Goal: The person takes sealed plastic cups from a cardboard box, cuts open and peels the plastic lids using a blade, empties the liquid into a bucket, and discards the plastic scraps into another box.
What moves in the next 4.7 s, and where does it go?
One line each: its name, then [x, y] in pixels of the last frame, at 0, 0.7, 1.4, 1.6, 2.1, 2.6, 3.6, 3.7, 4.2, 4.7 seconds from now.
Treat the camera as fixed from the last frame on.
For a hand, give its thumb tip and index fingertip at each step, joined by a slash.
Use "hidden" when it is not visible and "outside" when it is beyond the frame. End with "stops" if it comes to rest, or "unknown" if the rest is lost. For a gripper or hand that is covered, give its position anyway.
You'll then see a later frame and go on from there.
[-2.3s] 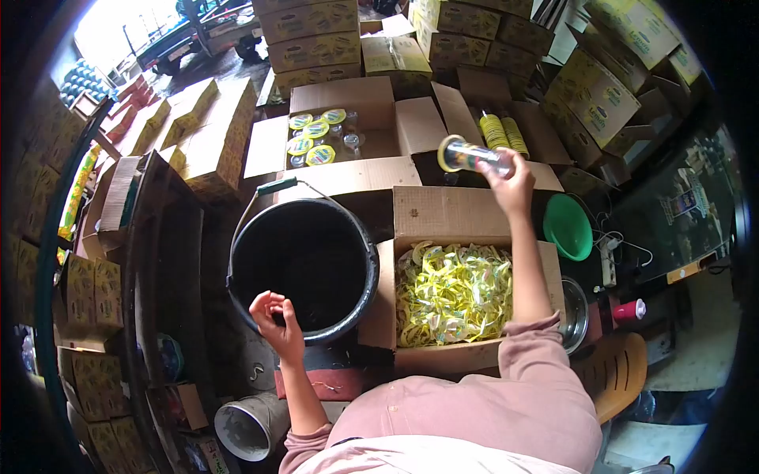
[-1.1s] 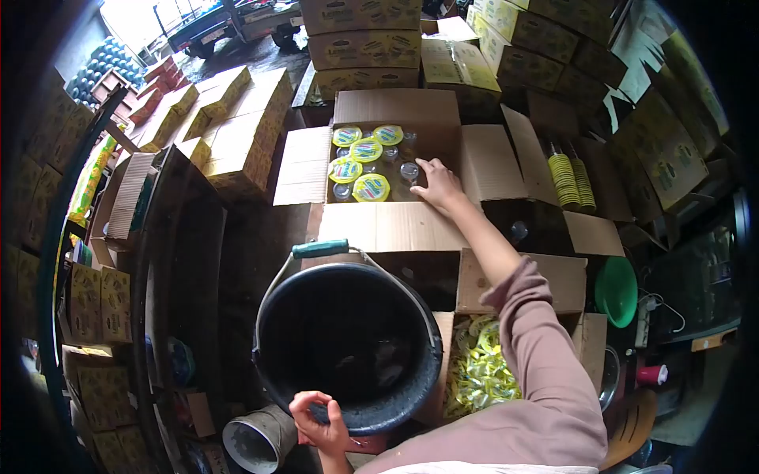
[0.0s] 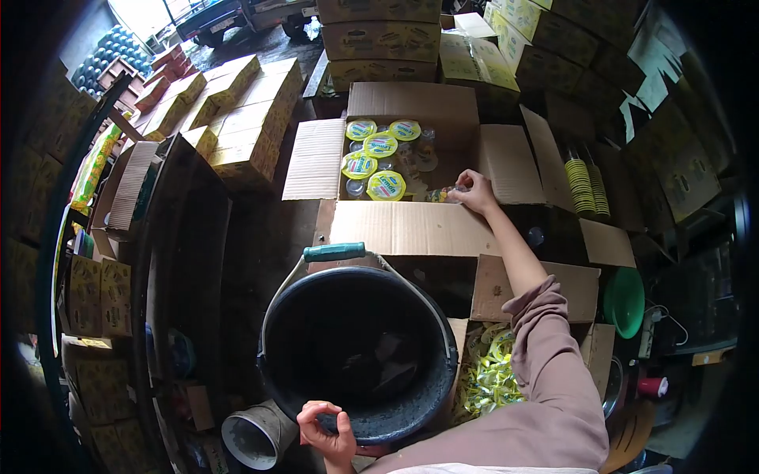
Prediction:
yellow-rimmed lemon drink cup: [444, 196] [441, 196] [470, 161] [496, 188] [426, 461] [334, 413] [338, 399] [339, 398] [337, 399] [348, 404]
flat metal blade: hidden hidden hidden hidden [584, 403] [584, 403] [570, 434] [568, 441] [575, 442] [429, 433]
left hand: [345, 411]/[324, 407] [342, 411]/[323, 409] [344, 412]/[323, 408] [350, 414]/[325, 412] [443, 473]/[444, 461] [365, 434]/[337, 409] [367, 420]/[339, 397] [366, 419]/[340, 396] [367, 420]/[343, 399] [375, 429]/[368, 416]
right hand: [451, 194]/[461, 186] [454, 210]/[454, 193] [463, 172]/[475, 151] [486, 214]/[507, 178] outside/[473, 468] [584, 415]/[581, 415] [566, 444]/[566, 445] [562, 452]/[563, 453] [580, 448]/[587, 442] [444, 457]/[441, 445]

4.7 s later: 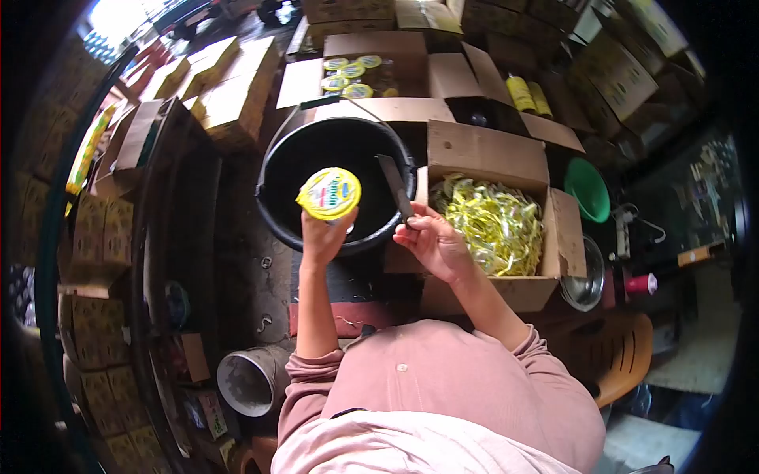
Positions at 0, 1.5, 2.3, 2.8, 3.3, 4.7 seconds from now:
flat metal blade: [396, 187] [340, 199] [362, 170] [340, 187] [333, 185] [414, 218]
left hand: [353, 211]/[346, 195] [361, 218]/[346, 189] [357, 206]/[335, 179] [359, 204]/[320, 180] [357, 204]/[319, 180] [340, 212]/[338, 177]
right hand: [417, 222]/[411, 203] [386, 208]/[355, 202] [388, 190]/[376, 169] [359, 206]/[351, 191] [354, 208]/[342, 193] [432, 236]/[425, 216]

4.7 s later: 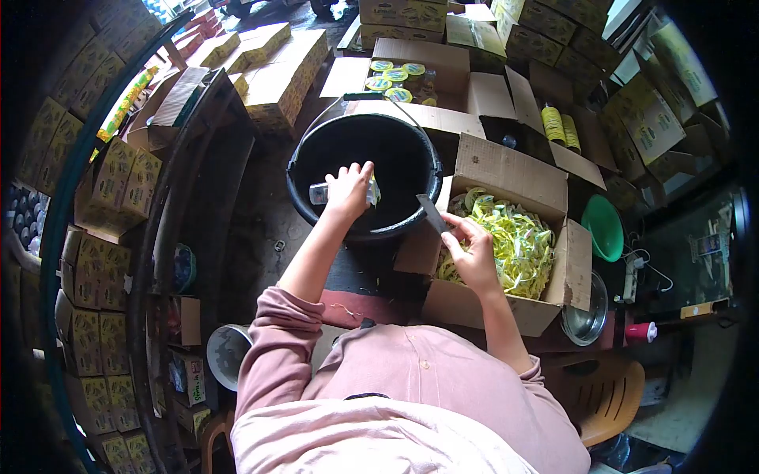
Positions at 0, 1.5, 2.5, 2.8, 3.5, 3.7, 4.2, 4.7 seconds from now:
yellow-rimmed lemon drink cup: [346, 193] [343, 194] [346, 209] [354, 202] [375, 181] [376, 161] [382, 156] [398, 174]
flat metal blade: [433, 216] [449, 220] [473, 214] [471, 215] [456, 221] [453, 220] [457, 216] [473, 212]
left hand: [364, 202]/[368, 169] [361, 211]/[353, 180] [366, 226]/[354, 208] [377, 207]/[359, 190] [387, 187]/[372, 168] [378, 147]/[379, 148] [395, 168]/[373, 146] [422, 196]/[395, 161]
right hand: [447, 236]/[443, 216] [457, 244]/[459, 224] [468, 241]/[475, 226] [467, 241]/[473, 229] [456, 243]/[459, 227] [455, 238]/[458, 226] [457, 231]/[461, 223] [471, 231]/[475, 221]

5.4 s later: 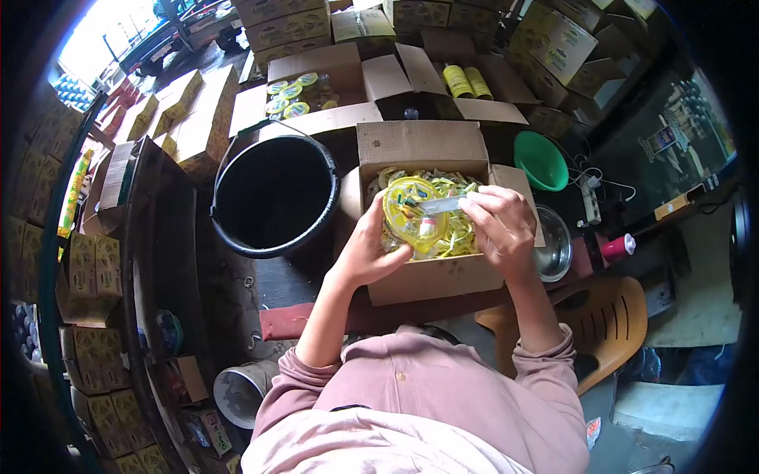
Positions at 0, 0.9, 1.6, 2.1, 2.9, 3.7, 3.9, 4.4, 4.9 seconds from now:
yellow-rimmed lemon drink cup: [412, 214] [448, 214] [457, 225] [460, 242] [456, 234] [456, 212] [451, 210] [461, 224] [466, 236]
flat metal blade: [441, 205] [462, 205] [473, 210] [475, 220] [470, 215] [468, 199] [457, 202] [463, 209] [464, 217]
left hand: [411, 248]/[401, 191] [460, 240]/[436, 194] [471, 251]/[461, 208] [455, 271]/[480, 245] [470, 261]/[468, 226] [463, 232]/[448, 197] [461, 231]/[440, 200] [471, 248]/[468, 211] [467, 258]/[483, 240]
right hand: [475, 218]/[466, 205] [490, 215]/[486, 205] [488, 211]/[483, 197] [478, 221]/[479, 200] [481, 214]/[477, 195] [479, 201]/[474, 191] [477, 205]/[469, 193] [479, 202]/[481, 181] [470, 216]/[479, 187]

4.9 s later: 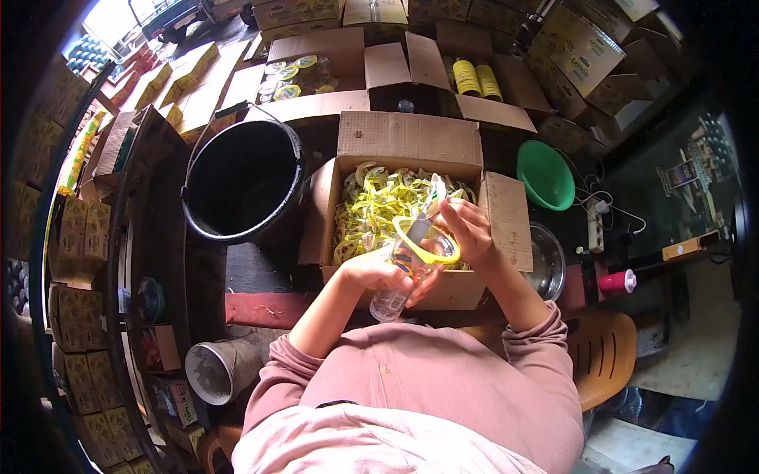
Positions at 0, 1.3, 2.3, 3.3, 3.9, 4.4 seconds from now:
yellow-rimmed lemon drink cup: [415, 257] [412, 233] [400, 222] [393, 220] stops
flat metal blade: [416, 233] [416, 220] [464, 198] [439, 211] [451, 217] [436, 222]
left hand: [407, 285]/[440, 264] [438, 259]/[422, 214] [423, 252]/[412, 202] [418, 244]/[391, 185] [420, 236]/[389, 191] [421, 248]/[381, 189]
right hand: [428, 232]/[437, 200] [439, 217]/[431, 190] [456, 207]/[464, 204] [434, 227]/[440, 222] [441, 233]/[449, 229] [429, 240]/[436, 235]

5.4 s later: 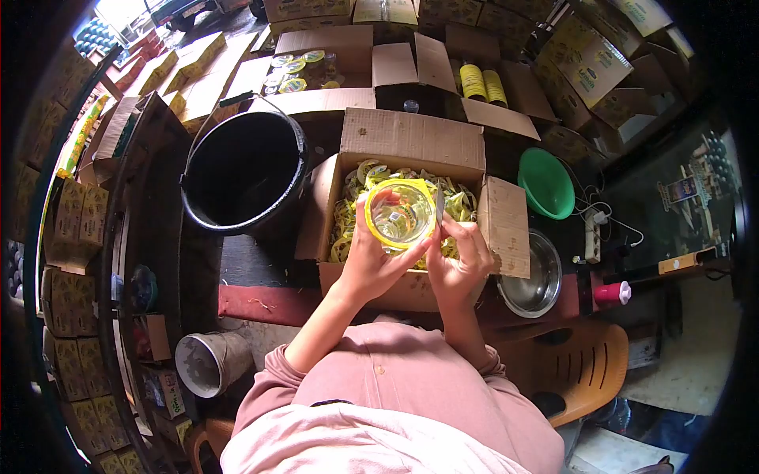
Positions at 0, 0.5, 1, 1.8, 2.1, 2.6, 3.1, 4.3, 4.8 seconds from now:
yellow-rimmed lemon drink cup: [400, 213] [396, 210] [398, 212] [401, 215] [403, 213] [411, 221] [414, 230] [396, 210] [405, 217]
left hand: [427, 242]/[389, 193] [421, 236]/[386, 192] [423, 240]/[387, 191] [421, 242]/[394, 196] [422, 244]/[394, 191] [425, 252]/[410, 201] [424, 266]/[419, 207] [415, 235]/[386, 183] [418, 244]/[399, 193]
right hand: [436, 228]/[441, 212] [427, 227]/[436, 207] [433, 221]/[437, 211] [438, 224]/[442, 213] [437, 224]/[442, 215] [443, 222]/[447, 212] [439, 224]/[447, 218] [429, 235]/[435, 231] [440, 229]/[447, 222]

